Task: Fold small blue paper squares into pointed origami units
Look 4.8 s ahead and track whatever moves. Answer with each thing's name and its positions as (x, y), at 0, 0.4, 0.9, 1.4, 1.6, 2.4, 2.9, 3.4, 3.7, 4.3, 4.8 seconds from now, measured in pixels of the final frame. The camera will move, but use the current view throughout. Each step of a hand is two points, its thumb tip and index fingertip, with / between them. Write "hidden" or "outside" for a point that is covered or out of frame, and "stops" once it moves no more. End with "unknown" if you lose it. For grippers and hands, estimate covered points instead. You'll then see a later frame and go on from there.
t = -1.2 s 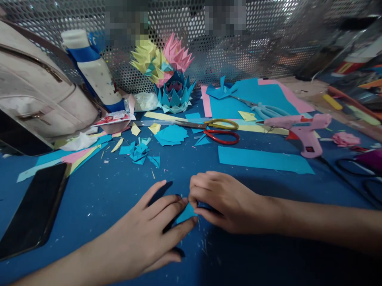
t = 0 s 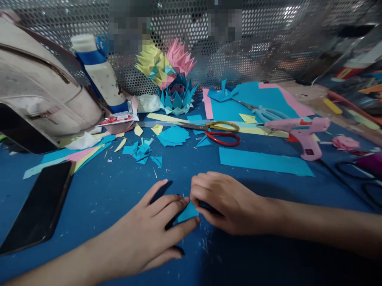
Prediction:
right hand: (201, 204)/(194, 203) (199, 205)/(196, 203) (205, 210)/(198, 205) (197, 203)/(198, 204) (198, 203)/(199, 205) (198, 204)/(199, 206) (196, 206)/(198, 205) (196, 207)/(197, 205) (197, 208)/(198, 204) (204, 211)/(200, 209) (212, 215)/(202, 208)

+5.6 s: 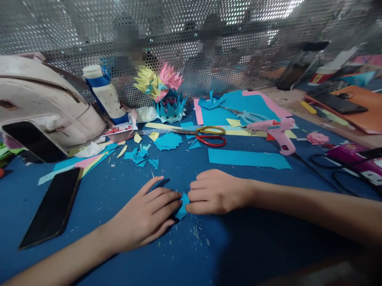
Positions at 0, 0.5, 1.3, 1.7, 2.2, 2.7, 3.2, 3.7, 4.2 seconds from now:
small folded blue paper: (183, 206) (184, 201) (190, 200) (190, 201) (191, 201) (193, 199) stops
left hand: (175, 220)/(184, 204) (173, 218)/(184, 204) (177, 226)/(185, 202) (177, 226)/(184, 203) (176, 224)/(184, 203) (176, 226)/(186, 206) (183, 233)/(193, 206) (196, 236)/(202, 204) (195, 228)/(203, 201)
right hand: (190, 204)/(191, 206) (189, 193)/(188, 195) (186, 186)/(186, 188) (186, 192)/(189, 193) (191, 192)/(198, 193) (202, 193)/(205, 192) (202, 194)/(201, 191) (198, 195)/(201, 196) (195, 193)/(198, 193)

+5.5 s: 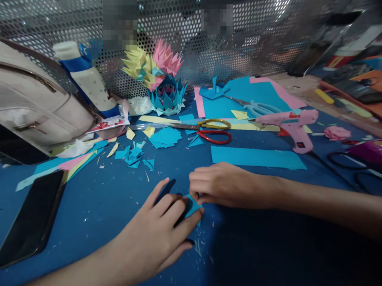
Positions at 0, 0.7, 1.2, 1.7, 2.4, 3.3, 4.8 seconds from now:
left hand: (194, 242)/(203, 211) (190, 239)/(204, 210) (190, 238)/(204, 210) (188, 237)/(204, 211) (190, 239)/(205, 211) (175, 219)/(193, 211) (193, 259)/(202, 220)
right hand: (196, 203)/(198, 198) (207, 204)/(197, 200) (196, 198)/(199, 196) (197, 198)/(197, 197) (210, 200)/(205, 200) (195, 207)/(195, 202) (205, 213)/(201, 205)

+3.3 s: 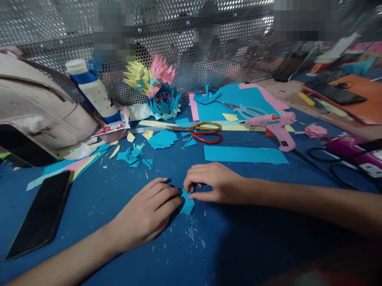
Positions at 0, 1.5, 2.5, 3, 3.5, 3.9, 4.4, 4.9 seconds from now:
small folded blue paper: (187, 203) (185, 200) (179, 203) stops
left hand: (171, 207)/(186, 200) (185, 240)/(195, 208) (166, 205)/(174, 205) (172, 203)/(172, 208) (170, 199)/(171, 205) (171, 199)/(171, 202) (155, 247)/(172, 228) (158, 241)/(174, 223)
right hand: (188, 197)/(188, 193) (196, 200)/(194, 196) (194, 218)/(183, 214) (194, 216)/(180, 210) (194, 218)/(178, 214) (192, 219)/(178, 214) (194, 215)/(179, 213) (192, 213)/(177, 213)

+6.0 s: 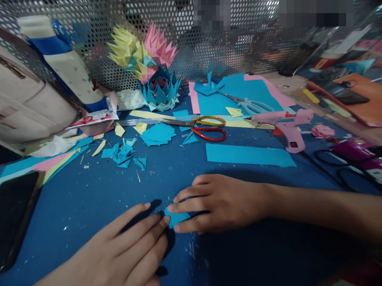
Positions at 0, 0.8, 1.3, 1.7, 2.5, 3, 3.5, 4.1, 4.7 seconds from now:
left hand: (167, 276)/(171, 238) (172, 281)/(174, 233) (167, 279)/(172, 238) (171, 279)/(175, 233) (170, 275)/(175, 232) (170, 260)/(174, 228) (171, 262)/(176, 233) (159, 248)/(173, 231) (163, 231)/(172, 227)

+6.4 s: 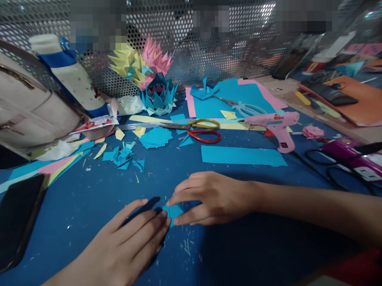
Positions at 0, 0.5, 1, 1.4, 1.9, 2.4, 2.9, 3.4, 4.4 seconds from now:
small folded blue paper: (173, 212) (171, 211) (173, 212) (174, 215) (178, 215) (180, 214) (181, 216) (180, 204) (176, 207)
left hand: (162, 244)/(171, 228) (160, 243)/(171, 226) (152, 227)/(171, 219) (169, 202)/(171, 200) (175, 200)/(177, 200) (181, 200)/(180, 196) (177, 200)/(178, 202) (180, 197)/(178, 194) (168, 200)/(169, 204)
right hand: (189, 224)/(175, 223) (190, 213)/(177, 212) (186, 211)/(182, 209) (185, 204)/(183, 204) (188, 202)/(184, 204) (191, 196)/(188, 200) (189, 196)/(186, 197) (185, 202)/(189, 200) (184, 197)/(184, 198)

